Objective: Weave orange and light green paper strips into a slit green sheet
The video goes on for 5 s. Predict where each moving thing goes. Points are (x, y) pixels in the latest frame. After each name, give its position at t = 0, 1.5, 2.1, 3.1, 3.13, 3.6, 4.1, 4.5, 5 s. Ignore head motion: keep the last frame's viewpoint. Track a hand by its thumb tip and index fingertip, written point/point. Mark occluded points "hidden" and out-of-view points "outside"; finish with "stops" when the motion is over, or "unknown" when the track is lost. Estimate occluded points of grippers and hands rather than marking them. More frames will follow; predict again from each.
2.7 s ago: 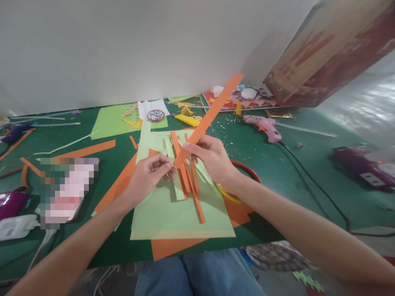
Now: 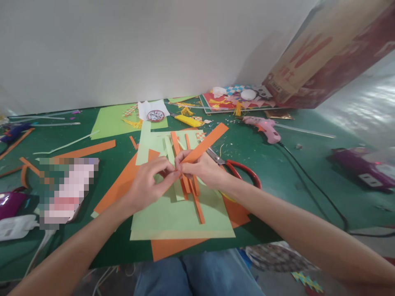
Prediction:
long orange paper strip: (190, 159) (182, 170) (169, 185) (151, 198) (151, 198) (142, 171) (126, 166) (123, 165) (140, 175)
narrow folded light green paper strip: (178, 187) (178, 187) (178, 187) (178, 187) (178, 187) (178, 187) (176, 188) (163, 170) (151, 171)
left hand: (180, 171)/(174, 181) (180, 172)/(172, 184) (182, 172)/(174, 184) (179, 170)/(171, 182) (179, 170)/(171, 182) (145, 141)/(146, 151) (131, 137)/(132, 140) (126, 139)/(125, 143) (149, 146)/(149, 146)
right hand: (178, 168)/(179, 169) (184, 162)/(187, 164) (178, 170)/(180, 172) (186, 163)/(186, 164) (187, 162)/(188, 163) (191, 141)/(190, 148) (169, 179)/(170, 174) (164, 181)/(161, 170) (169, 175)/(158, 167)

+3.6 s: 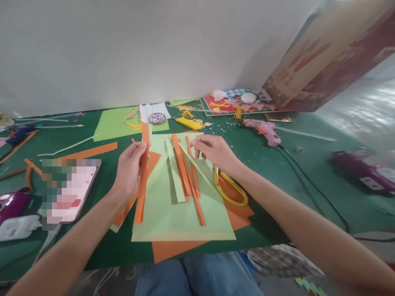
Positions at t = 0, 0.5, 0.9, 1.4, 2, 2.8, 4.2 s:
long orange paper strip: (144, 173) (127, 167) (124, 167) (140, 177) (161, 160) stops
wide light green paper strip: (150, 134) (150, 134) (150, 134) (150, 134) (145, 138) (155, 144) (178, 163)
narrow folded light green paper strip: (175, 171) (178, 189) (166, 172) (153, 173) (162, 207) stops
left hand: (148, 143)/(148, 153) (134, 140)/(134, 142) (129, 141)/(128, 145) (151, 148)/(151, 148) (148, 158)/(150, 152) (151, 147)/(149, 137) (179, 172)/(173, 183)
right hand: (192, 144)/(191, 150) (170, 181)/(171, 176) (165, 182)/(162, 172) (171, 177)/(160, 169) (185, 150)/(185, 160) (183, 146)/(184, 161) (182, 148)/(190, 158)

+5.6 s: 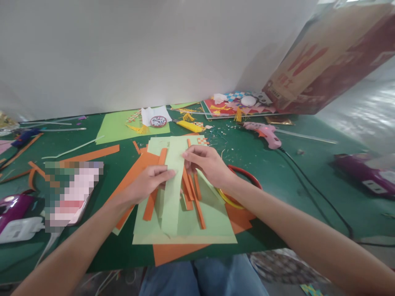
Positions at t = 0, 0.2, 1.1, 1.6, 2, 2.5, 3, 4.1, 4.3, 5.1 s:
wide light green paper strip: (173, 183) (166, 188) (165, 190) (163, 195) (161, 200) (158, 203) (157, 204) (164, 199) (164, 199) (170, 192)
left hand: (177, 170)/(174, 182) (178, 171)/(176, 186) (182, 176)/(181, 186) (185, 174)/(179, 187) (184, 175)/(180, 187) (183, 175)/(180, 192) (183, 176)/(179, 195) (184, 179)/(178, 196) stops
right hand: (181, 154)/(187, 161) (183, 159)/(181, 165) (175, 159)/(188, 166) (173, 161)/(187, 169) (173, 162)/(183, 171) (173, 164)/(181, 172) (171, 167)/(183, 174) (181, 155)/(194, 164) (175, 162)/(188, 170) (174, 161)/(190, 170)

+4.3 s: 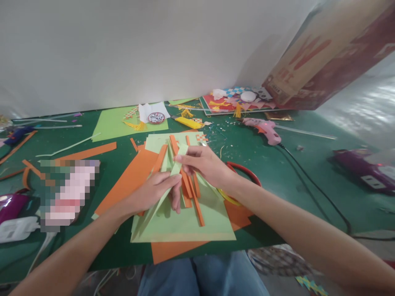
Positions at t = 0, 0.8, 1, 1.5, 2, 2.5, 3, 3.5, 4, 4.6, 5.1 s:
wide light green paper strip: (161, 197) (167, 189) (167, 190) (169, 185) (171, 178) (175, 170) (176, 167) (179, 162) (181, 155) stops
right hand: (173, 159)/(186, 167) (171, 158)/(188, 167) (171, 158)/(188, 167) (167, 169)/(184, 173) (168, 168)/(184, 172) (171, 164)/(183, 169) (169, 170)/(182, 174) (172, 163)/(184, 167) (172, 164)/(182, 169) (168, 171)/(181, 174) (168, 171)/(180, 174)

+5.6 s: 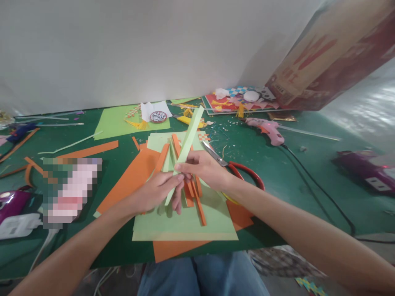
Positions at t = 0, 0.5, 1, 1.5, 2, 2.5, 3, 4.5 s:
wide light green paper strip: (185, 152) (183, 153) (188, 148) (187, 147) (189, 143) (192, 138) (194, 135) (195, 139)
left hand: (184, 175)/(175, 195) (184, 176)/(176, 197) (185, 178)/(178, 197) (183, 177)/(177, 195) (183, 176)/(177, 194) (183, 177)/(178, 196) (183, 175)/(180, 195) (183, 175)/(183, 191)
right hand: (171, 169)/(183, 172) (170, 171)/(182, 172) (174, 165)/(187, 168) (173, 168)/(185, 172) (174, 167)/(184, 171) (175, 165)/(189, 168) (173, 168)/(185, 173) (177, 163)/(190, 168)

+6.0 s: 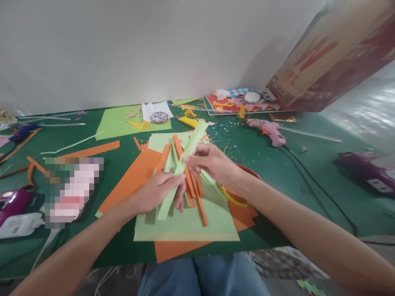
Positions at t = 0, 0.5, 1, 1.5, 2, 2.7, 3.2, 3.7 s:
wide light green paper strip: (181, 167) (175, 181) (175, 184) (173, 188) (173, 188) (170, 192) (166, 199) (164, 199)
right hand: (182, 160)/(194, 165) (177, 170)/(188, 171) (177, 171)/(189, 172) (177, 171)/(189, 170) (177, 172)/(192, 172) (178, 168)/(191, 168) (175, 173)/(191, 176) (179, 171)/(190, 171)

